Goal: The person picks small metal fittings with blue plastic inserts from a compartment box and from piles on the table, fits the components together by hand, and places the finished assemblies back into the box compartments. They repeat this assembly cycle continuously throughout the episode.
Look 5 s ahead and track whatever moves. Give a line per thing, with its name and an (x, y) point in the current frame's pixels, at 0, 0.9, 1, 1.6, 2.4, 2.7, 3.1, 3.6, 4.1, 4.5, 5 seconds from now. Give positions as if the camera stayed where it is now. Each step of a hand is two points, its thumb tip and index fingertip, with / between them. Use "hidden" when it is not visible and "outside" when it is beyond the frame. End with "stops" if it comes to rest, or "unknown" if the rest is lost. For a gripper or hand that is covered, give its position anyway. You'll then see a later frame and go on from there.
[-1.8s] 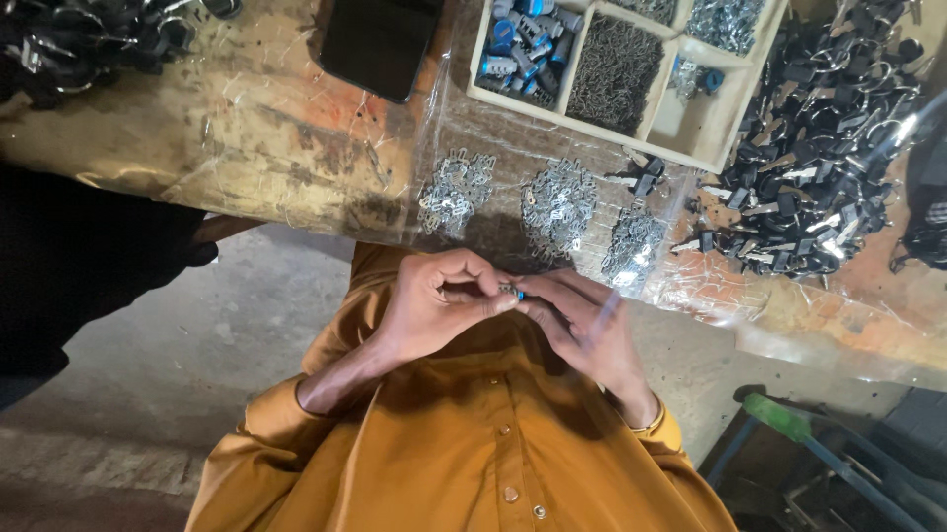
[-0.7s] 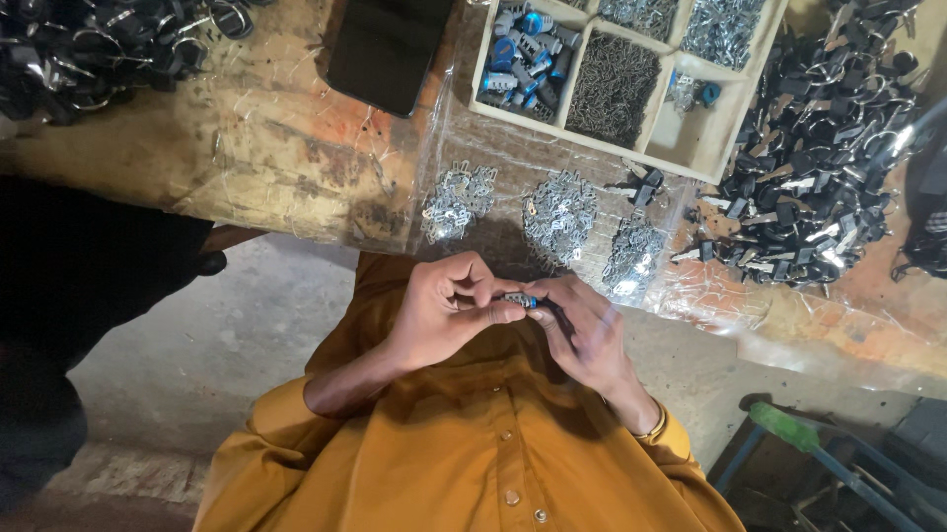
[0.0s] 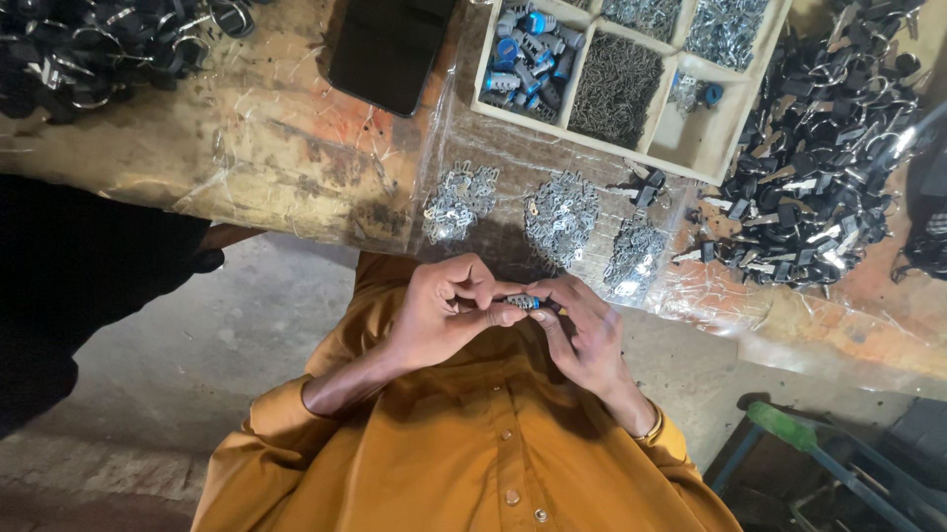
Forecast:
metal lock cylinder with blue cap: (522, 301) (519, 301) (518, 301) (513, 300) (524, 288) (517, 291) (504, 294) (508, 307) (503, 306) stops
black-headed keys on a ring: (645, 188) (645, 188) (645, 188) (645, 188) (582, 289) (555, 298) (538, 303) (545, 315) (538, 314) stops
left hand: (509, 309)/(474, 304) (509, 308)/(466, 300) (508, 311)/(473, 301) (505, 301)/(451, 299) (510, 284)/(457, 277) (509, 293)/(455, 290) (500, 300)/(444, 295) (502, 312)/(443, 305) (496, 308)/(442, 303) stops
right hand: (537, 306)/(537, 289) (532, 307)/(533, 290) (530, 305)/(530, 287) (525, 313)/(524, 289) (589, 297)/(598, 281) (554, 303)/(552, 298) (543, 319)/(538, 306) (549, 331)/(547, 317) (531, 328)/(533, 310) (526, 322)/(523, 300) (534, 325)/(530, 304)

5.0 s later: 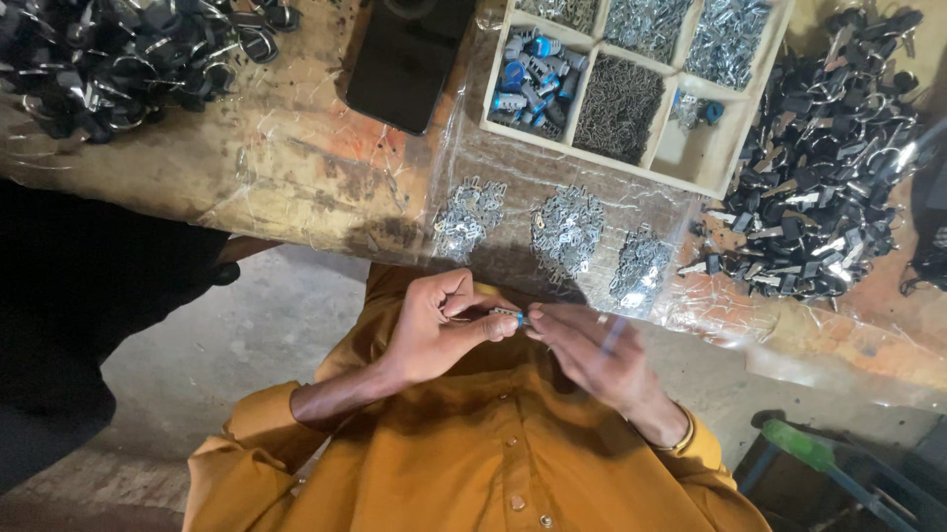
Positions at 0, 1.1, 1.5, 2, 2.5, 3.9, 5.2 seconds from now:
metal lock cylinder with blue cap: (511, 315) (514, 318) (522, 314) (518, 314) (512, 326) (509, 327) (506, 336)
left hand: (505, 316)/(448, 311) (511, 334)/(516, 305) (504, 319)/(520, 300) (502, 319)/(514, 297) (503, 329)/(510, 312) (498, 332)/(508, 312) (494, 330)/(461, 317)
right hand: (542, 335)/(538, 315) (540, 326)/(543, 308) (542, 328)/(547, 310) (536, 329)/(543, 311) (531, 343)/(532, 324) (536, 340)/(538, 324) (515, 345)/(514, 323)

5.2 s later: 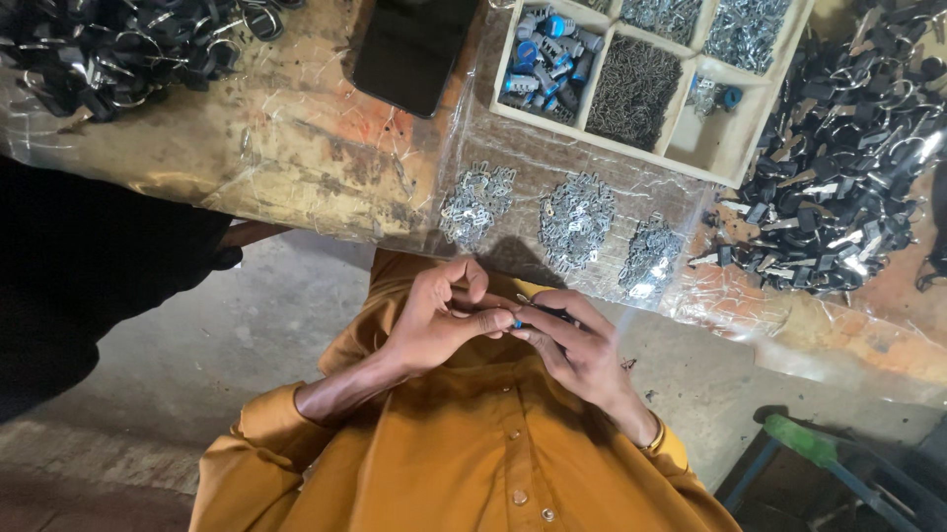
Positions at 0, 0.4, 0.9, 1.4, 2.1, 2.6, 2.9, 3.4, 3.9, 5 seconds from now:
metal lock cylinder with blue cap: (513, 322) (517, 315) (518, 313) (511, 299) (515, 259) (502, 251) stops
black-headed keys on a ring: (545, 319) (549, 324) (549, 323) (546, 311) (539, 275) (497, 270) (488, 267) (525, 270) (495, 268) (483, 262)
left hand: (502, 315)/(468, 302) (505, 321)/(478, 310) (507, 316)/(483, 306) (499, 314)/(505, 288) (504, 274)/(500, 255) (486, 275)/(482, 264) (475, 275)/(473, 266) (486, 274)/(480, 254) (483, 275)/(479, 262) (475, 271)/(472, 260)
right hand: (522, 331)/(521, 309) (527, 327)/(526, 303) (526, 320)/(528, 298) (533, 312)/(531, 281) (541, 288)/(546, 268) (499, 275)/(507, 268) (491, 276)/(498, 275) (528, 276)/(537, 264) (495, 272)/(506, 263) (493, 267)/(495, 271)

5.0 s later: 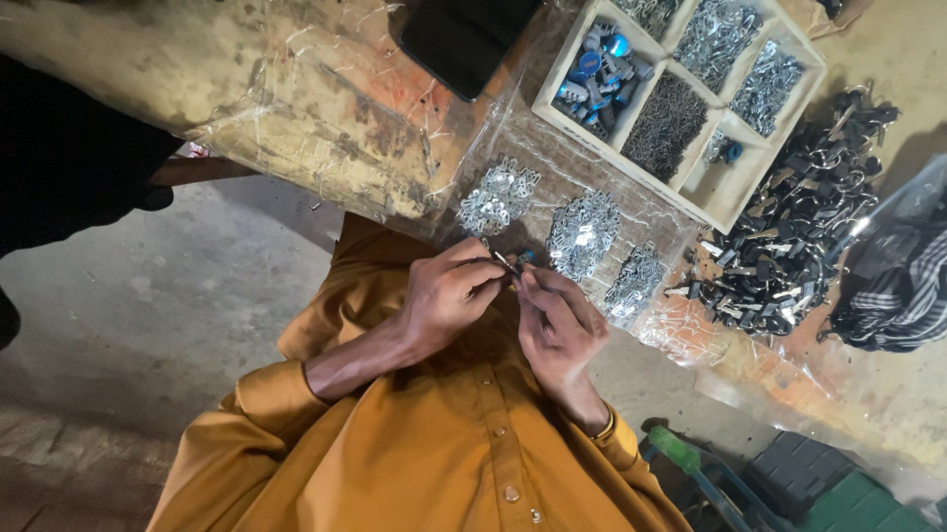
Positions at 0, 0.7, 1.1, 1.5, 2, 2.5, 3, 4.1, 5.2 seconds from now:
metal lock cylinder with blue cap: (525, 257) (526, 268) (526, 300) (524, 313) (528, 319) (524, 324) (526, 326) (594, 317) hidden
black-headed keys on a ring: (513, 272) (559, 291) (552, 303) (568, 316) (561, 330) (562, 336) (554, 337) (621, 328) hidden
left hand: (500, 278)/(503, 267) (518, 283)/(517, 260) (523, 314)/(531, 289) (512, 305)/(470, 291) (520, 318)/(475, 303) (523, 328)/(533, 313) (526, 328)/(536, 315) (486, 269)/(441, 151) (509, 295)/(492, 192)
right hand: (523, 278)/(529, 284) (565, 286)/(559, 277) (534, 310)/(542, 285) (561, 321)/(567, 308) (560, 340)/(570, 330) (564, 345)/(569, 337) (555, 346)/(560, 343) (610, 337)/(627, 321) (853, 103)/(845, 87)

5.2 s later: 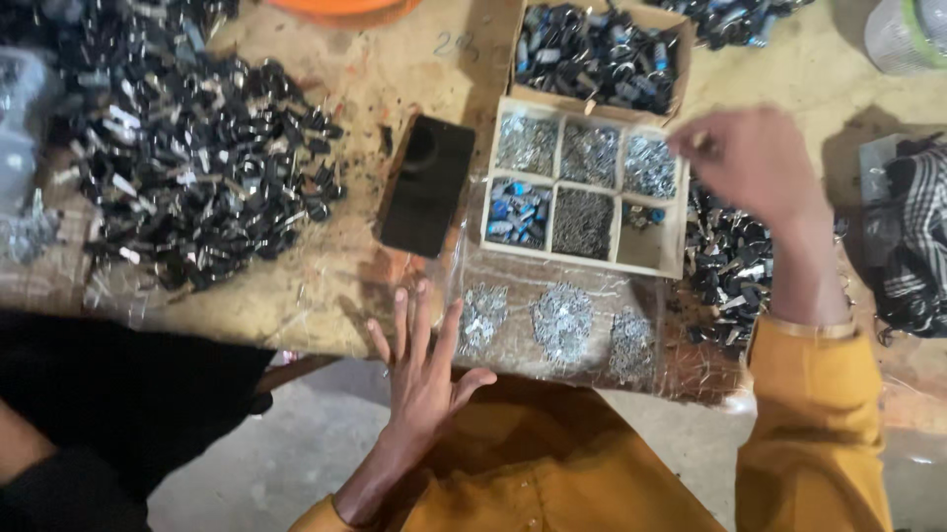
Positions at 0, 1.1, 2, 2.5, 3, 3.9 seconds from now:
metal lock cylinder with blue cap: hidden hidden (571, 214) (586, 207) (578, 203) (586, 182)
left hand: (496, 373)/(454, 299) (517, 225)/(536, 205) (584, 225)/(567, 217) (585, 218)/(589, 200) (574, 213)/(584, 193) (580, 195)/(584, 171)
right hand: (684, 148)/(673, 141) (718, 333)/(736, 320) (745, 289)/(759, 290) (633, 279)/(643, 266) (625, 236)/(630, 222) (607, 188)/(610, 173)

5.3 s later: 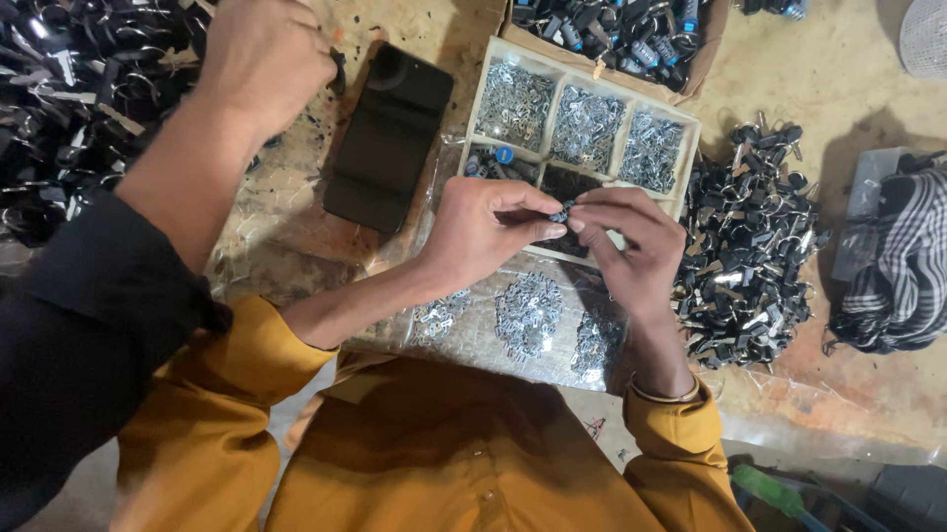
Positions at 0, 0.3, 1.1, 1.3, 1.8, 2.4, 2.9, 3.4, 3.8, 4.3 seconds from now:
metal lock cylinder with blue cap: (561, 216) (560, 214) (559, 217) (560, 220) (563, 209) (577, 202) (557, 209) (561, 219) stops
right hand: (576, 221)/(578, 208) (575, 222)/(575, 213) (581, 220)/(582, 211) (578, 221)/(574, 212) (586, 211)/(582, 198) (598, 200)/(598, 181) (576, 215)/(573, 201) (574, 223)/(570, 210) (572, 219)/(568, 208) (577, 218)/(578, 193)

